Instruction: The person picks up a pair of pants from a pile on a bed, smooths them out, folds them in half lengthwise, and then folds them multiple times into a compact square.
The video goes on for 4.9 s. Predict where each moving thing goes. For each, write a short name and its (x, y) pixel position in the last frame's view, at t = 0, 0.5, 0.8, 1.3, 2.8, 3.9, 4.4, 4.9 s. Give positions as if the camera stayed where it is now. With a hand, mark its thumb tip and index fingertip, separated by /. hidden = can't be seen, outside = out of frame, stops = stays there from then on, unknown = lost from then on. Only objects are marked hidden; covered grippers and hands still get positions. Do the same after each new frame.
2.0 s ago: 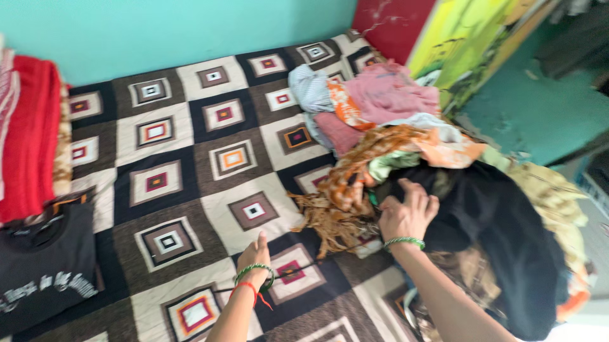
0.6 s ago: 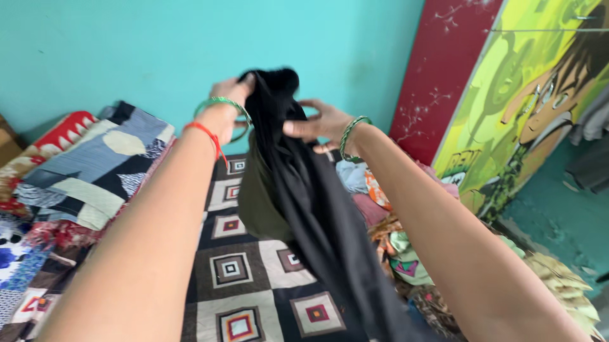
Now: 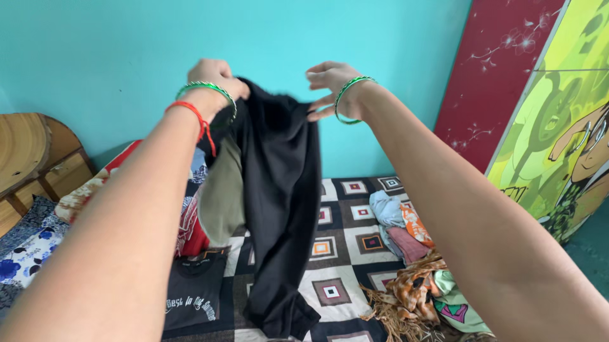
black pants: (271, 204) (276, 215) (280, 215) (276, 250) (281, 252) (304, 246) (303, 239) (282, 240)
left hand: (247, 95)/(230, 90) (267, 130)/(270, 116) (247, 164)/(234, 158) (265, 172)/(263, 171) (278, 162)/(278, 172) (291, 182)/(291, 172) (287, 168)/(283, 174) (262, 151)/(264, 156)
right hand: (311, 75)/(308, 75) (274, 131)/(281, 124) (289, 113)/(298, 105) (287, 185)/(294, 158) (293, 193)/(295, 184) (302, 144)/(303, 152) (309, 138)/(312, 148) (298, 188)/(302, 185)

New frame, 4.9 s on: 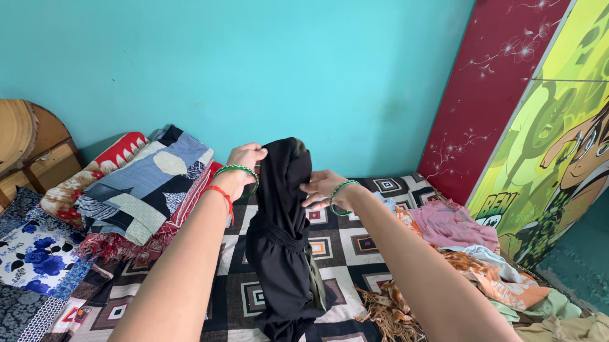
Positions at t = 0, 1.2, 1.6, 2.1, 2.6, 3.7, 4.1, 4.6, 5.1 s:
black pants: (283, 242) (305, 241) (293, 250) (284, 249) (306, 240) (324, 247) (320, 245) (288, 258) (298, 254)
left hand: (264, 152)/(266, 156) (292, 184)/(286, 190) (286, 159)/(283, 166) (278, 147)/(271, 157) (290, 192)/(276, 198) (313, 186)/(303, 185) (292, 165)/(293, 172) (282, 161)/(278, 171) (298, 192)/(278, 176)
right hand: (300, 189)/(303, 186) (318, 148)/(315, 153) (299, 181)/(306, 174) (288, 174)/(293, 181) (319, 138)/(314, 143) (321, 144)/(321, 153) (330, 154)/(333, 162) (296, 196)/(307, 195) (324, 167)/(321, 171)

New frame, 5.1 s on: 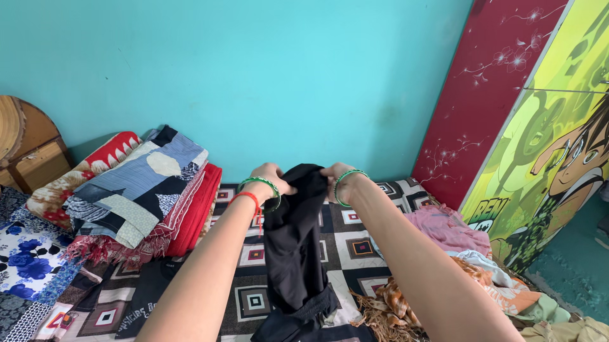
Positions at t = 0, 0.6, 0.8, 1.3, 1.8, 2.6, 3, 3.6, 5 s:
black pants: (295, 256) (310, 257) (308, 255) (293, 261) (295, 259) (300, 256) (302, 260) (290, 261) (293, 258)
left hand: (297, 194)/(278, 178) (311, 200)/(301, 191) (311, 194)/(300, 194) (300, 158)/(290, 165) (298, 161)/(293, 166) (301, 199)/(284, 188) (287, 180)/(279, 192) (282, 175)/(275, 186) (280, 170)/(273, 175)
right hand: (323, 170)/(319, 175) (325, 161)/(324, 165) (330, 160)/(329, 166) (308, 169)/(310, 173) (302, 172)/(313, 176) (323, 162)/(317, 166) (319, 179)/(323, 177) (296, 196)/(302, 195) (326, 201)/(319, 195)

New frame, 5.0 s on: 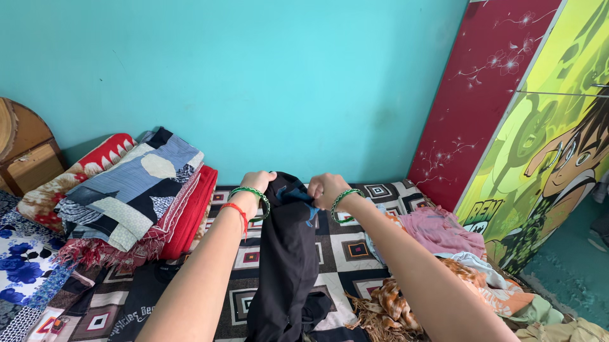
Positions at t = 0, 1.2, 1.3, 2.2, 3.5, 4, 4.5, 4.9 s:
left hand: (274, 173)/(267, 178) (283, 168)/(275, 182) (281, 168)/(275, 182) (278, 172)/(278, 177) (278, 165)/(279, 170) (278, 167)/(278, 172) (284, 167)/(277, 170) (298, 170)/(294, 176)
right hand: (320, 204)/(313, 198) (287, 203)/(291, 201) (286, 200)/(290, 199) (292, 170)/(301, 174) (295, 197)/(292, 189) (291, 200)/(293, 189) (305, 151)/(310, 163) (307, 161)/(311, 161)

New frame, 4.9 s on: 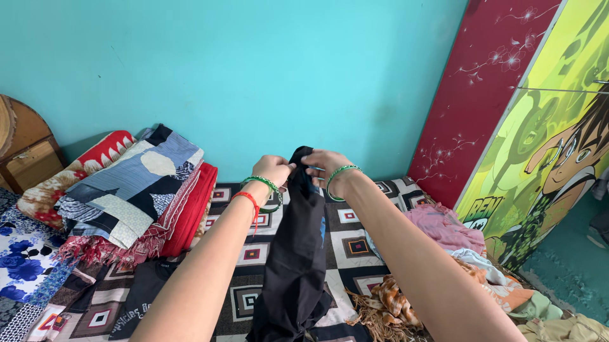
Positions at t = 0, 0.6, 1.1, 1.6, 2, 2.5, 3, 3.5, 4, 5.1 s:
black pants: (295, 252) (285, 254) (288, 253) (286, 257) (284, 255) (286, 258) (292, 252) (291, 254) (280, 246) (290, 225)
left hand: (296, 166)/(292, 173) (269, 159)/(275, 162) (278, 172)/(269, 171) (277, 166)/(274, 179) (266, 151)/(266, 163) (272, 150)/(270, 160) (260, 166)/(262, 173) (306, 177)/(288, 161) (263, 239)/(252, 236) (267, 221)/(265, 212)
right hand: (305, 157)/(309, 157) (295, 174)/(298, 173) (303, 160)/(302, 168) (303, 181)/(310, 182) (297, 192)/(300, 186) (304, 227)/(292, 208) (307, 163)/(311, 163) (309, 156)/(308, 155) (347, 144)/(346, 145) (333, 141)/(325, 145)

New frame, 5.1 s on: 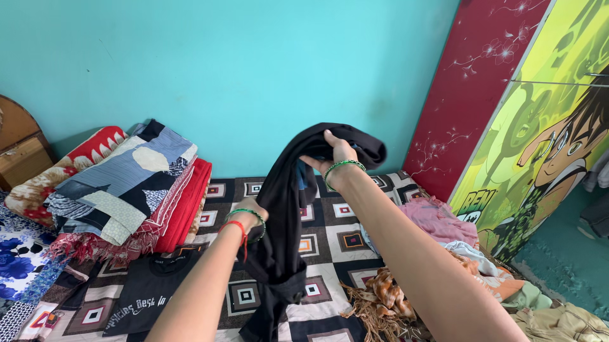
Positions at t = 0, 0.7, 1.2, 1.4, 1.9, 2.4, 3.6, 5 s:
black pants: (284, 219) (288, 251) (297, 224) (300, 220) (291, 243) (282, 247) (295, 247) (276, 249)
left hand: (261, 215)/(259, 206) (279, 169)/(289, 163) (275, 197)/(262, 203) (271, 206)/(280, 215) (260, 154)/(255, 165) (292, 160)/(294, 166) (297, 216)/(289, 214) (253, 198)/(252, 180)
right hand: (326, 133)/(318, 137) (279, 209)/(294, 182) (332, 151)/(329, 156) (327, 152)/(321, 157) (315, 189)/(332, 173) (287, 195)/(291, 185) (303, 156)/(300, 165) (298, 168)/(298, 173)

